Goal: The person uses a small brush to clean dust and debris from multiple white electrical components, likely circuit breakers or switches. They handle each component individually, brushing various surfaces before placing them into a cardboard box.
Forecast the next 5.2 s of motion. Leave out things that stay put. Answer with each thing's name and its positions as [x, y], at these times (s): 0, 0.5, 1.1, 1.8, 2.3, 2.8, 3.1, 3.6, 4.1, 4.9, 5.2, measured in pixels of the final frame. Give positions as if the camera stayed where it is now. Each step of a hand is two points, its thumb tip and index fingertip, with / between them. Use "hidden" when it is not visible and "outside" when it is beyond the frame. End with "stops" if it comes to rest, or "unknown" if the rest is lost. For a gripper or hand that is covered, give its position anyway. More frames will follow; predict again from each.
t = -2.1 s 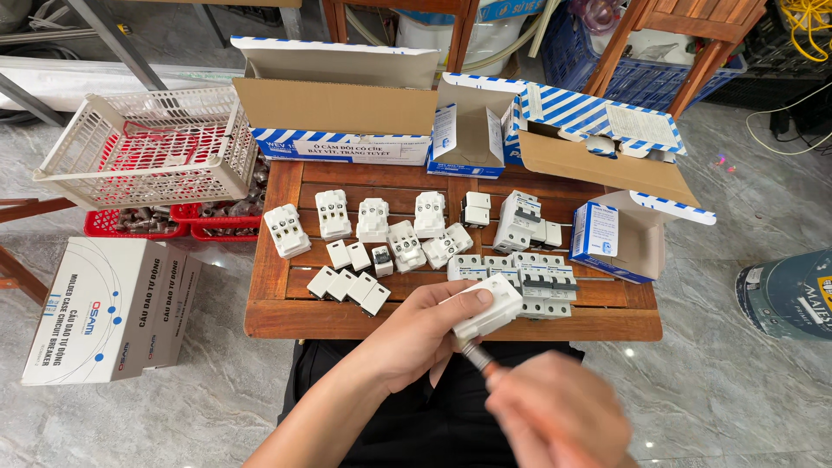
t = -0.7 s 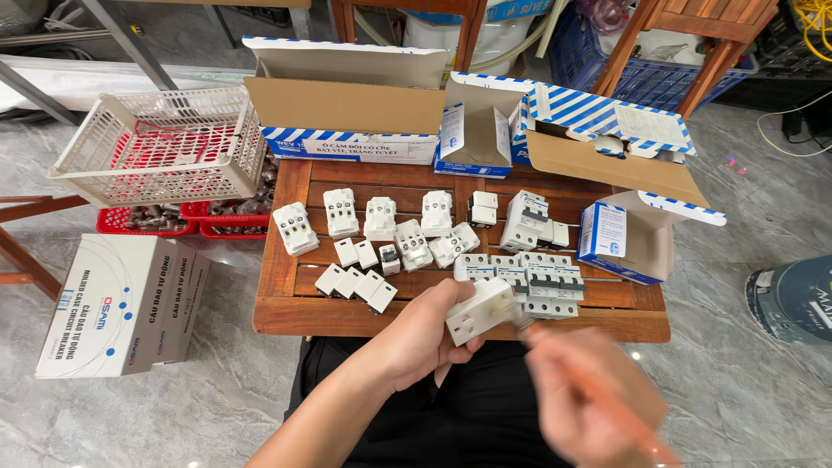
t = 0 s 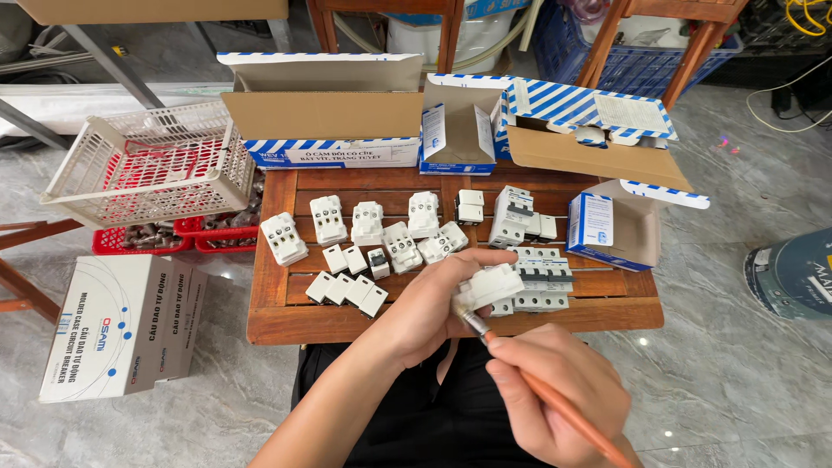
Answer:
small brush with orange wooden handle: [536, 383] [525, 388] [601, 366] [600, 342] [613, 347] [564, 368] [628, 350] [631, 371] [553, 393] [556, 391] [641, 360]
white double socket module: [490, 287] [482, 288] [468, 269] [486, 288] [486, 292] [481, 297] [468, 296] [482, 301] [485, 301] [483, 300] [466, 294]
left hand: [477, 263]/[517, 261] [477, 273]/[505, 257] [484, 283]/[483, 253] [477, 274]/[500, 263] [480, 285]/[500, 267] [488, 316]/[496, 271] [479, 333]/[499, 265] [489, 323]/[498, 276] [486, 298]/[492, 277] [495, 300]/[491, 277] [497, 312]/[477, 273]
right hand: [497, 357]/[494, 344] [491, 365]/[485, 350] [554, 333]/[551, 325] [560, 307]/[559, 300] [573, 307]/[569, 303] [523, 343]/[517, 333] [586, 332]/[578, 318] [586, 355]/[576, 336] [515, 371]/[506, 359] [516, 368]/[508, 356] [591, 326]/[588, 317]

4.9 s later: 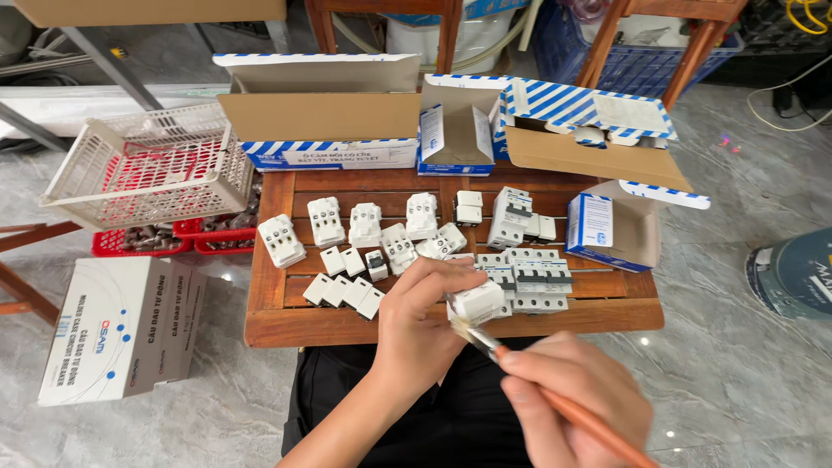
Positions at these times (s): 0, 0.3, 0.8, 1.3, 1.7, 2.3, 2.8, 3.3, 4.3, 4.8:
small brush with orange wooden handle: [549, 394] [635, 362] [596, 344] [606, 340] [597, 359] [534, 386] [549, 371] [527, 386] [438, 111] [342, 25]
white double socket module: [477, 302] [460, 296] [460, 294] [461, 291] [472, 289] [468, 290] [471, 293] [460, 294] [371, 140] [301, 43]
left hand: [490, 302]/[485, 279] [492, 314]/[471, 275] [487, 310]/[442, 292] [486, 312]/[447, 285] [495, 319]/[481, 267] [491, 312]/[459, 280] [493, 317]/[451, 295] [475, 317]/[433, 295] [384, 175]/[358, 110] [297, 62]/[279, 20]
right hand: [509, 370]/[501, 359] [585, 328]/[582, 319] [554, 312]/[554, 301] [564, 308]/[562, 300] [550, 333]/[545, 321] [488, 358]/[481, 347] [501, 349]/[497, 339] [486, 358]/[478, 347] [389, 163]/[383, 115] [312, 58]/[319, 41]

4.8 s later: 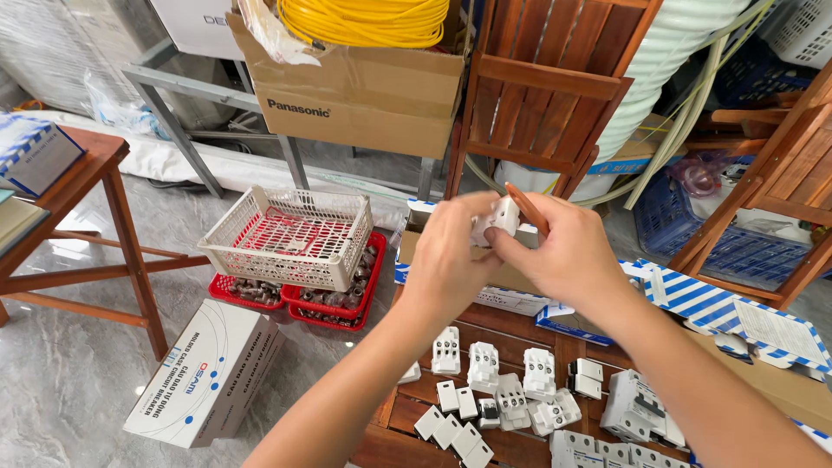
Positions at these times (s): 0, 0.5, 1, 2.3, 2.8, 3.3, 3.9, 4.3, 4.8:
small brush with orange wooden handle: [533, 214] [519, 203] [448, 231] [428, 242] [583, 303] outside outside outside outside
white double socket module: [497, 221] [472, 224] [429, 248] [416, 265] hidden hidden hidden hidden hidden
white double socket module: [410, 372] [410, 372] [410, 372] [410, 372] [410, 372] [479, 391] outside [620, 457] [608, 447]
left hand: [487, 233]/[493, 210] [422, 268]/[431, 264] [408, 286]/[414, 279] [409, 283]/[413, 276] [405, 397]/[407, 326] [486, 425]/[483, 359] outside/[595, 419] outside/[588, 406] outside/[588, 415]
right hand: [499, 231]/[507, 219] [495, 236]/[485, 204] [444, 255]/[431, 234] [431, 260]/[427, 257] [565, 310]/[558, 338] outside/[635, 442] outside outside/[655, 455] outside

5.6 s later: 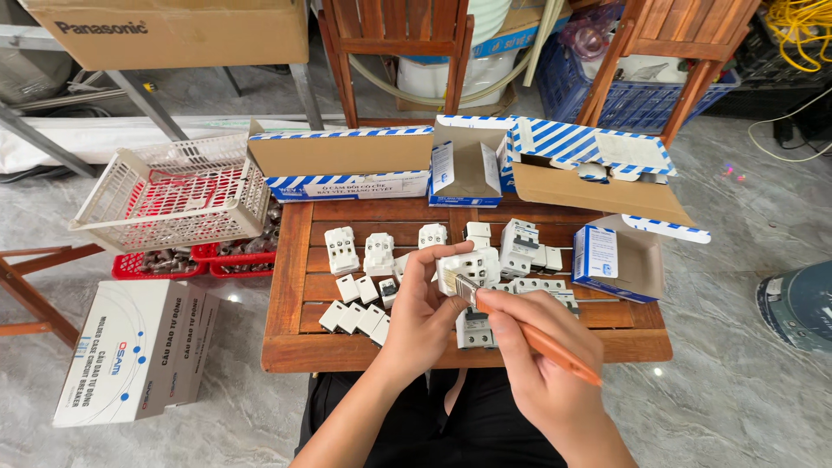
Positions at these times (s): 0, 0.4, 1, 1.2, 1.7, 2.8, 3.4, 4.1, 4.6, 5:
small brush with orange wooden handle: [523, 328] [532, 334] [501, 353] [548, 327] [538, 318] [571, 303] [554, 322] [528, 326] [523, 334] [516, 337]
white double socket module: [468, 270] [469, 275] [470, 269] [456, 269] [458, 261] [447, 270] [454, 271] [454, 274] [452, 276] [447, 277]
left hand: [466, 295]/[457, 255] [473, 298]/[461, 260] [479, 305]/[462, 256] [464, 291]/[449, 253] [464, 282]/[450, 244] [462, 290]/[434, 262] [469, 291]/[457, 252] [467, 286]/[457, 257] [441, 300]/[449, 267] [449, 295]/[447, 269]
right hand: [499, 314]/[484, 297] [505, 318]/[495, 302] [476, 338]/[464, 323] [529, 311]/[514, 297] [509, 302]/[499, 287] [551, 284]/[537, 275] [528, 308]/[515, 293] [503, 310]/[487, 302] [497, 311]/[485, 304] [492, 322]/[476, 312]

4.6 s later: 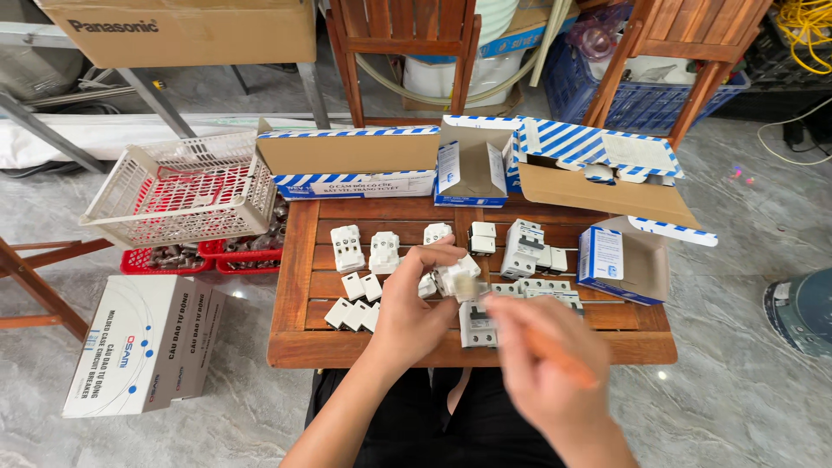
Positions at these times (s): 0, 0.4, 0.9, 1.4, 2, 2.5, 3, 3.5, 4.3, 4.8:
small brush with orange wooden handle: [526, 334] [520, 337] [536, 322] [548, 322] [487, 362] [487, 361] [514, 359] [581, 331] [519, 353] [548, 338]
left hand: [445, 299]/[454, 267] [454, 295]/[452, 269] [470, 297]/[444, 267] [458, 300]/[439, 274] [467, 302]/[447, 275] [469, 300]/[447, 270] [473, 303]/[447, 268] [466, 300]/[460, 262] [432, 311]/[470, 266] [471, 304]/[470, 275]
right hand: [502, 312]/[489, 304] [496, 323]/[480, 312] [511, 303]/[503, 292] [523, 305]/[512, 294] [459, 349]/[450, 332] [463, 349]/[453, 335] [487, 343]/[473, 329] [562, 310]/[543, 300] [492, 334]/[482, 318] [526, 314]/[506, 305]

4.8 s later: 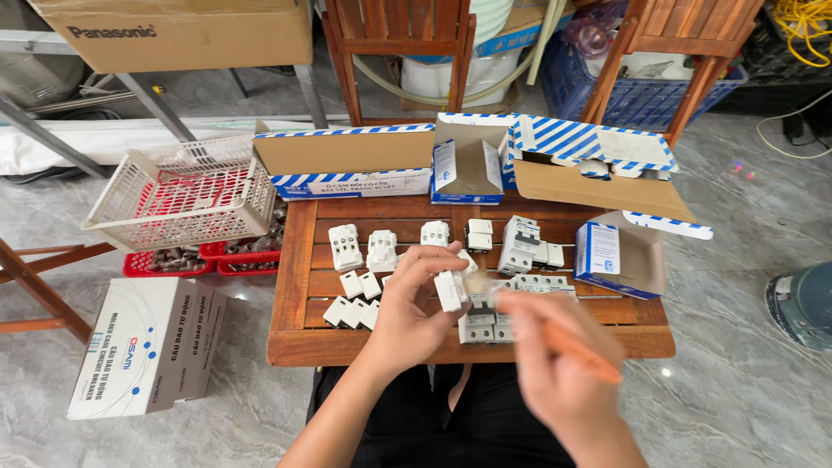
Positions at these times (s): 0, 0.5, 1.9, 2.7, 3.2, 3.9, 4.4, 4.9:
small brush with orange wooden handle: [543, 330] [546, 334] [547, 291] [577, 304] [531, 329] [516, 280] [500, 269] [491, 271]
white double socket module: [454, 283] [448, 286] [471, 291] [456, 290] [458, 282] [466, 253] [456, 234] [459, 233]
left hand: [469, 300]/[467, 270] [464, 308]/[462, 262] [480, 319]/[468, 282] [473, 315]/[462, 273] [476, 306]/[463, 268] [474, 277]/[468, 236] [473, 254]/[467, 219] [478, 251]/[447, 219]
right hand: [521, 307]/[501, 299] [526, 317]/[505, 310] [513, 297]/[519, 297] [547, 294]/[546, 265] [503, 319]/[492, 300] [495, 278]/[475, 266] [474, 261]/[462, 243] [460, 262]/[449, 252]

